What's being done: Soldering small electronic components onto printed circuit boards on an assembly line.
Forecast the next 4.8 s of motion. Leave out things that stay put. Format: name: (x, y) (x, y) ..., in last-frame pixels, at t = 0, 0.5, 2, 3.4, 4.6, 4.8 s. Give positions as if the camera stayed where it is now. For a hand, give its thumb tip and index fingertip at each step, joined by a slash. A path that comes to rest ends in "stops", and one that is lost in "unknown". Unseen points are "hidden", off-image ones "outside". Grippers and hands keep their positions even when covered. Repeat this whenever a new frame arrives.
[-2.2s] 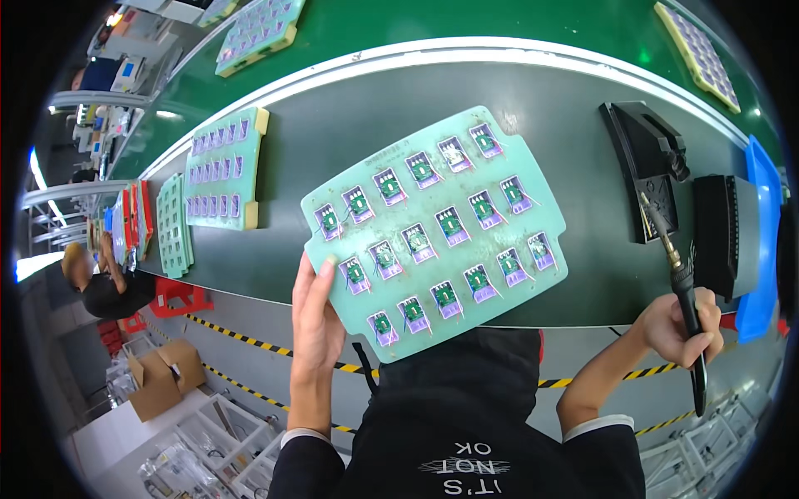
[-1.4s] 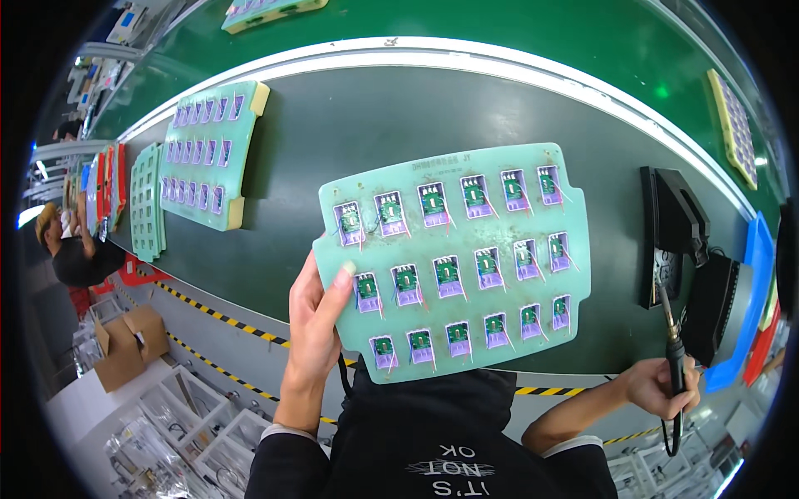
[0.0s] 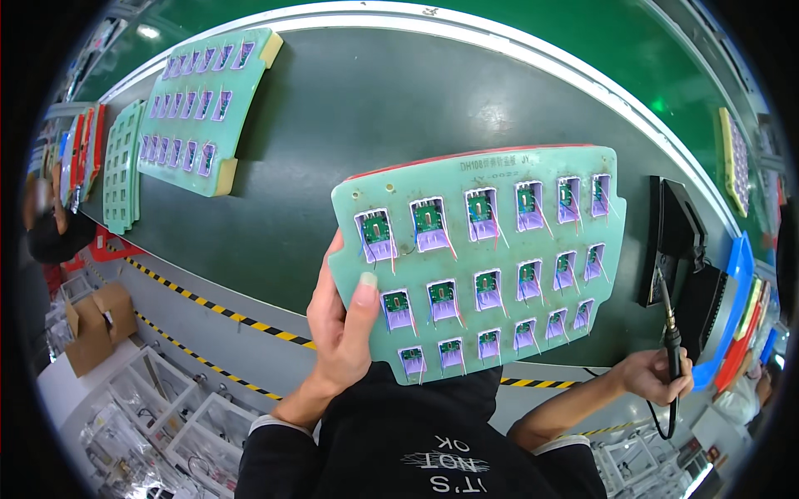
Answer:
soldering iron: (672, 339) (675, 334) (656, 349) (655, 320) (655, 312) (649, 312)
green slotted cover plate: (487, 262) (493, 259) outside outside (143, 146) (138, 145)
yellow tray of purple circuit modules: (489, 269) (490, 265) (621, 27) (653, 44) stops
left hand: (370, 284)/(356, 225) (374, 290)/(357, 223) (578, 6)/(586, 33) (624, 5)/(621, 15) (114, 207)/(131, 215) (114, 201)/(132, 209)
right hand: (684, 383)/(677, 369) (689, 379)/(684, 362) (662, 350)/(659, 343) (671, 341)/(661, 332) stops

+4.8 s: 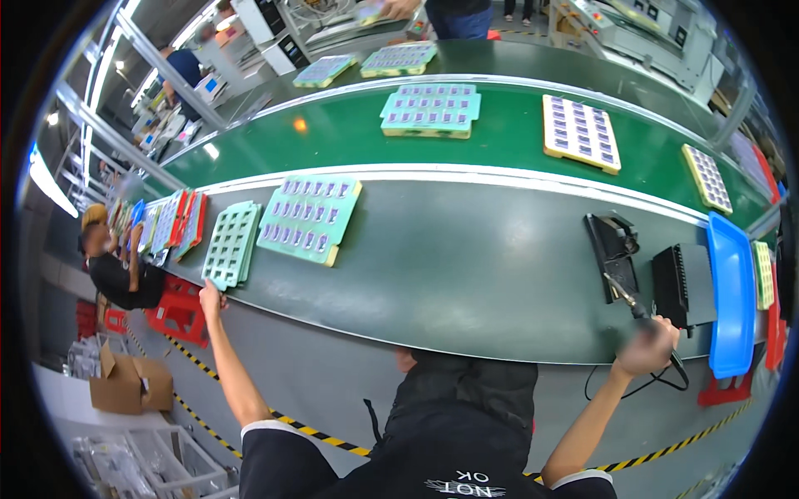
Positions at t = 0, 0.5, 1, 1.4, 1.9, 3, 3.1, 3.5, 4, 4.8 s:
soldering iron: (643, 317) (641, 316) (634, 312) (635, 312) (638, 310) (645, 320) (647, 321) (652, 321) (657, 321) (660, 320)
green slotted cover plate: hidden (291, 203) (291, 203) (298, 204) (290, 235) (486, 283) (490, 285) (484, 293) stops
yellow tray of purple circuit modules: hidden (292, 210) (292, 210) (301, 210) (293, 240) (486, 286) (490, 288) (484, 297) stops
left hand: (207, 277)/(221, 291) (234, 273)/(249, 279) (248, 267)/(259, 270) (279, 231)/(270, 244) (262, 254)/(272, 246) (467, 228)/(474, 227) (482, 229)/(486, 230) (483, 232)/(486, 228) (458, 218)/(454, 223) (444, 211)/(454, 222)
right hand: (667, 330)/(657, 325) (666, 327)/(656, 323) (662, 326)/(651, 323) (661, 325)/(650, 320) (667, 324)/(655, 318) (672, 335)/(661, 330) (673, 338)/(661, 333) (679, 338)/(665, 330) (686, 337)/(668, 336) (688, 339)/(674, 327)

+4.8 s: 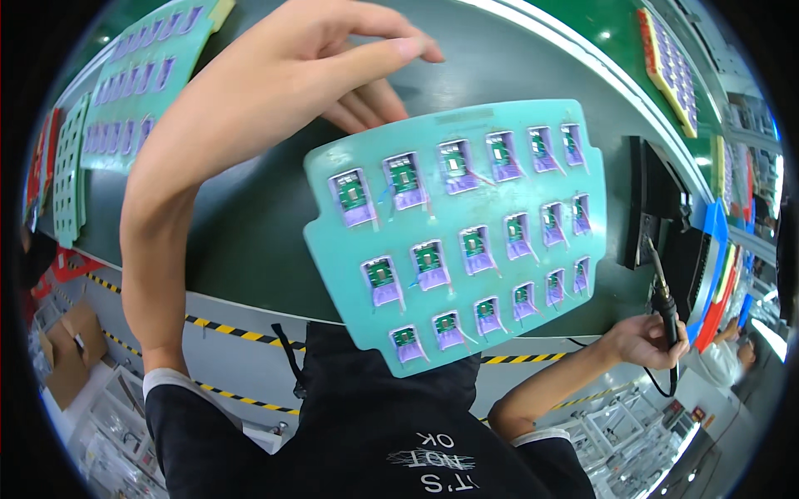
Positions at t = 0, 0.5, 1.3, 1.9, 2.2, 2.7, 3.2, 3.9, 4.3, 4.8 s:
soldering iron: (665, 307) (662, 306) (662, 308) (662, 305) (663, 303) (659, 307) (662, 303) (648, 300) stops
green slotted cover plate: (468, 235) (468, 222) (456, 224) (448, 224) (451, 221) (452, 215) (450, 197) (483, 212) stops
yellow tray of purple circuit modules: (471, 242) (470, 230) (456, 231) (447, 229) (452, 222) (452, 216) (450, 198) (485, 212) stops
left hand: (437, 42)/(439, 71) (419, 43)/(430, 46) (428, 67)/(426, 70) (431, 61)/(436, 64) (448, 71)/(444, 74) (602, 128)/(589, 125) (584, 77)/(565, 88) (563, 105)/(593, 103) (566, 82)/(598, 86) (574, 87)/(603, 92)

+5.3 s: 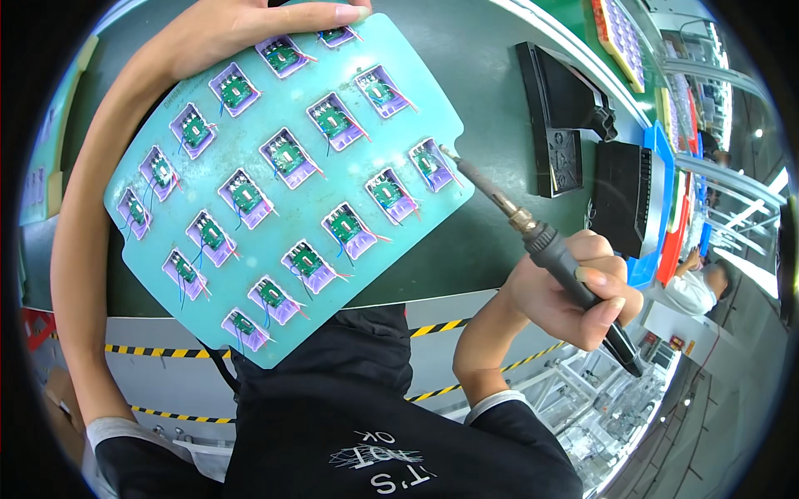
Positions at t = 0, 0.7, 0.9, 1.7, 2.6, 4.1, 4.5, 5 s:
soldering iron: (547, 246) (568, 259) (553, 260) (488, 275) (551, 278) (519, 243) (525, 246) (605, 233)
right hand: (610, 311)/(596, 277) (626, 323)/(612, 291) (618, 329)/(601, 296) (578, 365)/(549, 304) (617, 351)/(599, 310) (590, 306)/(571, 280) (597, 309)/(578, 279) (656, 292)/(636, 270)

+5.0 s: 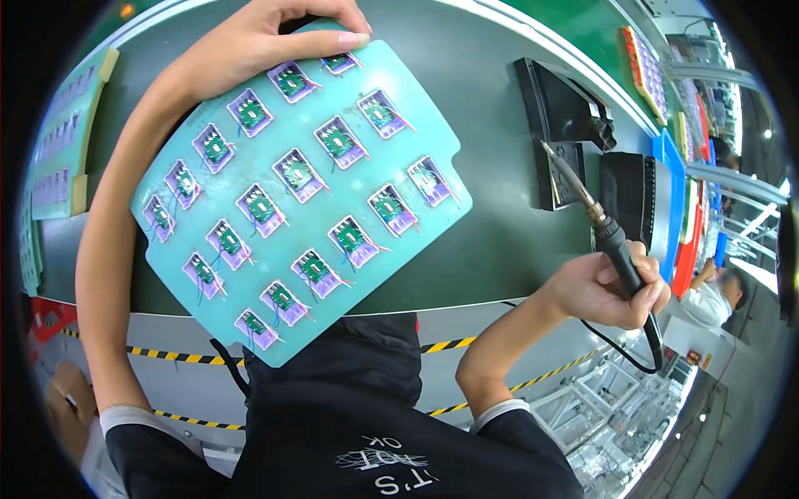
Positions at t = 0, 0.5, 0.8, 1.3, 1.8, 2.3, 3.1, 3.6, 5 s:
soldering iron: (609, 236) (598, 232) (597, 226) (595, 220) (598, 214) (597, 209) (596, 212) (602, 221) (588, 218)
green slotted cover plate: (297, 196) (292, 189) (294, 185) (278, 202) (252, 217) (260, 216) (260, 213) (260, 213) (302, 242)
yellow tray of purple circuit modules: (297, 196) (295, 191) (300, 189) (294, 196) (287, 199) (300, 192) (253, 218) (253, 218) (303, 250)
left hand: (304, 62)/(338, 47) (350, 31)/(372, 26) (338, 61)/(368, 42) (360, 39)/(364, 41) (329, 34)/(342, 35) (335, 34)/(349, 36) (190, 13)/(203, 43) (160, 301)/(161, 263) (197, 339)/(217, 331)
right hand: (661, 292)/(641, 271) (650, 279)/(626, 270) (649, 272)/(626, 261) (647, 266)/(625, 253) (650, 262)/(631, 241) (653, 257)/(629, 233) (652, 259)/(631, 249) (647, 266)/(625, 256) (637, 259)/(617, 258)

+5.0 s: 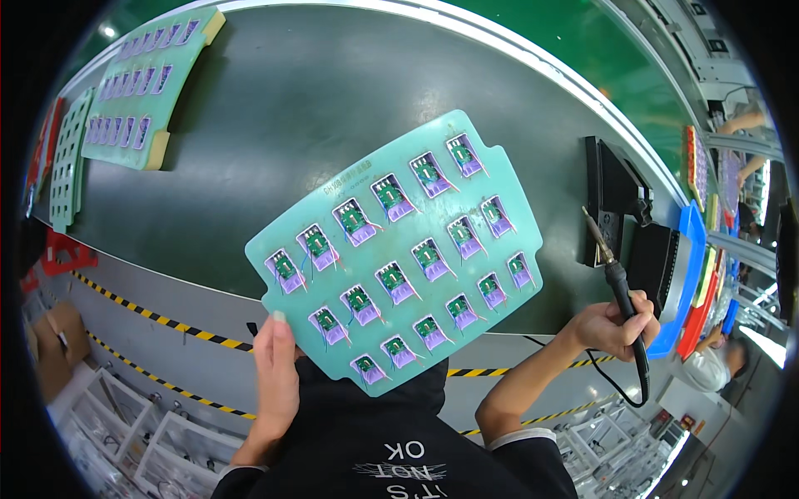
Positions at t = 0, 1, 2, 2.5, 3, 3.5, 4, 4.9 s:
soldering iron: (617, 277) (619, 280) (619, 288) (618, 318) (618, 315) (613, 315) (611, 311) (596, 291)
green slotted cover plate: (402, 254) (400, 260) (385, 267) (442, 33) outside outside outside hidden
yellow tray of purple circuit modules: (404, 262) (402, 269) (383, 265) (472, 65) outside outside outside (586, 0)
left hand: (277, 317)/(292, 314) (273, 331)/(311, 289) (247, 285)/(300, 261) (302, 20)/(362, 26) outside outside outside/(505, 7) unknown
right hand: (648, 313)/(633, 311) (652, 317)/(636, 314) (634, 320)/(633, 309) (624, 331)/(621, 329) (623, 327)/(621, 327) (620, 330)/(616, 324) (617, 322)/(616, 323) (613, 315)/(607, 304)

